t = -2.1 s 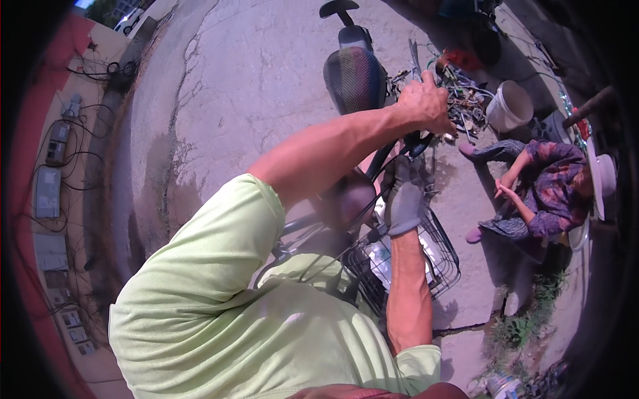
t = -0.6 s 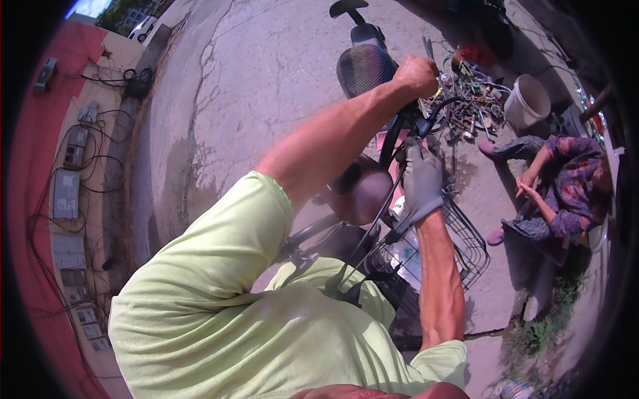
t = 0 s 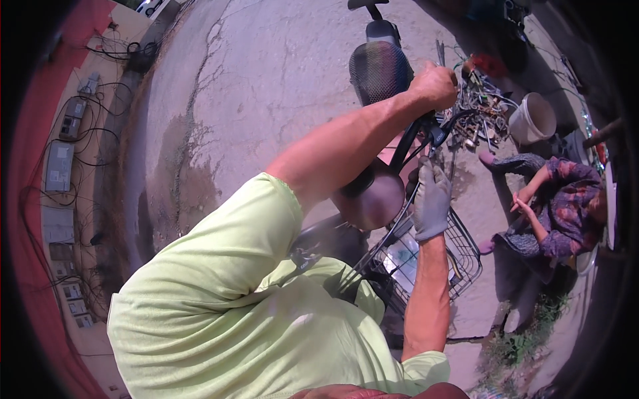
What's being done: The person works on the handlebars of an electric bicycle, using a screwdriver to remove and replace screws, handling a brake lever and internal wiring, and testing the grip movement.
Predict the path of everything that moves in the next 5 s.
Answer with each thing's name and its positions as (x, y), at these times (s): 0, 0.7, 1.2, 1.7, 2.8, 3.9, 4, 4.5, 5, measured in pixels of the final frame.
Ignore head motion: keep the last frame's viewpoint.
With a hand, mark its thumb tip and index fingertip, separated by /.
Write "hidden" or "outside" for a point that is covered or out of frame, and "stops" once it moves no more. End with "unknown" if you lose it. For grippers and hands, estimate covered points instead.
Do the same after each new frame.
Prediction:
black brake cable: (404, 207) (409, 198) (406, 196) (437, 209) (417, 193) (416, 202) (417, 199) (414, 195) (414, 187)
left hand: (443, 93)/(452, 83) (454, 95)/(454, 84) (457, 94)/(452, 82) (460, 94)/(458, 86) (461, 96)/(454, 83) (460, 94)/(450, 81) (463, 94)/(454, 82) (463, 97)/(451, 84) (479, 117)/(453, 89)
right hand: (423, 159)/(415, 161) (443, 141)/(429, 151) (430, 154)/(416, 155) (435, 160)/(435, 180) (439, 152)/(425, 147) (433, 151)/(427, 156) (448, 147)/(431, 139) (439, 147)/(436, 135) (437, 145)/(428, 144)

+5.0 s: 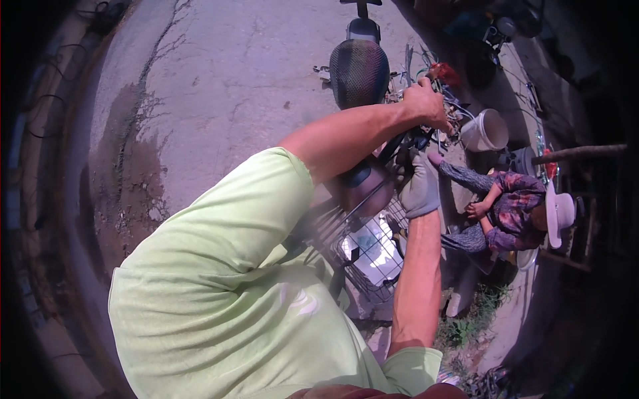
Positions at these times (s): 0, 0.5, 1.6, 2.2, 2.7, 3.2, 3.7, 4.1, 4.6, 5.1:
yellow and black pliers: (404, 245) (404, 245) (404, 245) (404, 245) (404, 245) (404, 245) (396, 237) (391, 241) (415, 241) (390, 201)
black brake lever: (429, 134) (424, 135) (427, 134) (433, 139) (433, 142) (428, 142) (432, 146) (457, 173) stops
black brake cable: (384, 183) (396, 195) (405, 208) (395, 198) (402, 193) stops
left hand: (451, 131)/(431, 102) (437, 125)/(423, 100) (439, 127)/(430, 100) (440, 130)/(433, 105) (438, 127)/(431, 102) (442, 133)/(436, 111) (440, 133)/(434, 109) (444, 140)/(441, 119) (449, 150)/(452, 132) (453, 155)/(457, 142)
right hand: (412, 149)/(404, 147) (419, 151)/(401, 143) (416, 154)/(404, 158) (403, 167)/(394, 165) (415, 150)/(407, 136) (417, 151)/(406, 152) (401, 248)/(418, 236) (389, 262)/(409, 246) (396, 260)/(390, 244) (378, 227)/(378, 224)

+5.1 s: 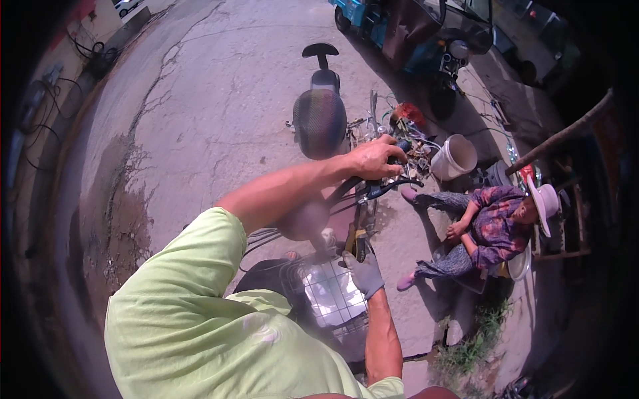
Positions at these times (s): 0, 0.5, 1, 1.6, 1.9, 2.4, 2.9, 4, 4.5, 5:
yellow and black pliers: (357, 232) (365, 227) (369, 230) (360, 222) (371, 226) (367, 229) (359, 218) (354, 220) (372, 233) (358, 220)
black brake cable: (341, 208) (341, 208) (341, 208) (341, 208) (341, 208) (349, 195) (346, 202) (345, 204) (350, 205) (350, 202)
left hand: (400, 172)/(404, 161) (400, 172)/(404, 161) (396, 167)/(400, 155) (399, 169)/(401, 159) (395, 168)/(399, 158) (352, 211)/(366, 164) (335, 203)/(358, 171) (336, 209)/(359, 170) stops
right hand: (344, 255)/(346, 254) (358, 248)/(358, 230) (362, 258)/(364, 257) (354, 235)/(354, 211) (370, 253)/(374, 258) (361, 257)/(367, 251) (354, 229)/(353, 212) (345, 231)/(347, 215) (367, 268)/(375, 271) (352, 231)/(352, 214)

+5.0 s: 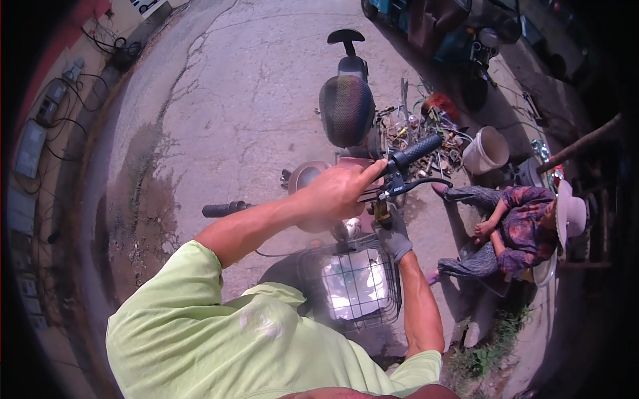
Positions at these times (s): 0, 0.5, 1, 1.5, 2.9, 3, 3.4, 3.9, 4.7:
yellow and black pliers: (380, 212) (394, 226) (388, 220) (371, 273) (367, 270) (367, 270) (367, 270) (367, 270) hidden
black brake cable: (366, 196) (374, 190) (372, 186) (371, 187) (370, 182) (375, 183) (369, 171) (368, 171) (371, 192)
left hand: (355, 202)/(382, 160) (357, 205)/(380, 159) (357, 204)/(379, 157) (361, 193)/(382, 156) (371, 193)/(383, 154) (371, 194)/(384, 155) (372, 188)/(378, 157) (381, 191)/(383, 161) (365, 104)/(361, 100)
right hand: (374, 224)/(375, 206) (388, 249)/(392, 249) (381, 233)/(382, 230) (369, 282)/(375, 283) (382, 185)/(373, 188) (382, 184)/(373, 188) (386, 172)/(378, 175) (396, 183)/(383, 173) (391, 188)/(375, 183)

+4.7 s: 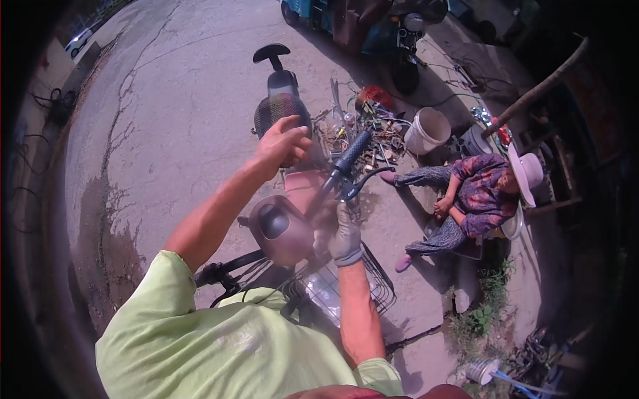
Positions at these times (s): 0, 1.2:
left hand: (303, 130)/(298, 123) (282, 301)/(287, 285)

